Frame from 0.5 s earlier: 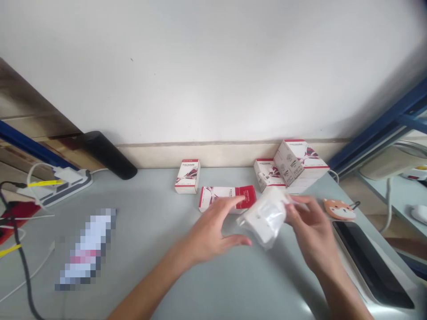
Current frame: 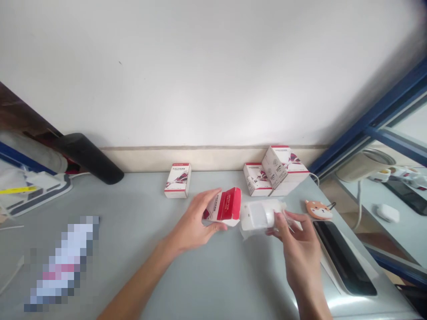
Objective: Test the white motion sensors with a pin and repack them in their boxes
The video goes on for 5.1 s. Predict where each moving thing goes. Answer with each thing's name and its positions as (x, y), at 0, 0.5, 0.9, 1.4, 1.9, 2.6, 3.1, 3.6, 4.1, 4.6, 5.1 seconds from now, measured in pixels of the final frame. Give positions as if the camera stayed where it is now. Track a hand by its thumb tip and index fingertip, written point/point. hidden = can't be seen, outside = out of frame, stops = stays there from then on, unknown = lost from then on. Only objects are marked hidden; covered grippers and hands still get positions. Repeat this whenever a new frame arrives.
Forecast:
white motion sensor in clear plastic bag: (262, 216) (261, 206) (244, 204) (267, 214) (242, 248) (228, 230) hidden hidden hidden hidden hidden
open white box with red flap: (223, 207) (221, 209) (216, 209) (212, 202) (216, 211) (206, 211) (215, 224) (206, 198) (203, 198) (205, 200) (207, 198)
left hand: (224, 225)/(219, 191) (221, 225)/(219, 192) (221, 224)/(215, 193) (214, 219)/(203, 185) (212, 221)/(216, 196) (218, 227)/(208, 198) (226, 245)/(216, 206) (204, 212)/(208, 188) (196, 204)/(201, 179) (202, 200)/(198, 176) (196, 185)/(196, 175)
right hand: (276, 215)/(283, 216) (275, 200)/(280, 200) (251, 209)/(260, 209) (277, 192)/(278, 182) (230, 209)/(228, 213) (223, 202)/(219, 212) (230, 177)/(227, 181) (343, 248)/(342, 236) (359, 279)/(359, 256) (358, 275)/(363, 255) (361, 274)/(352, 254)

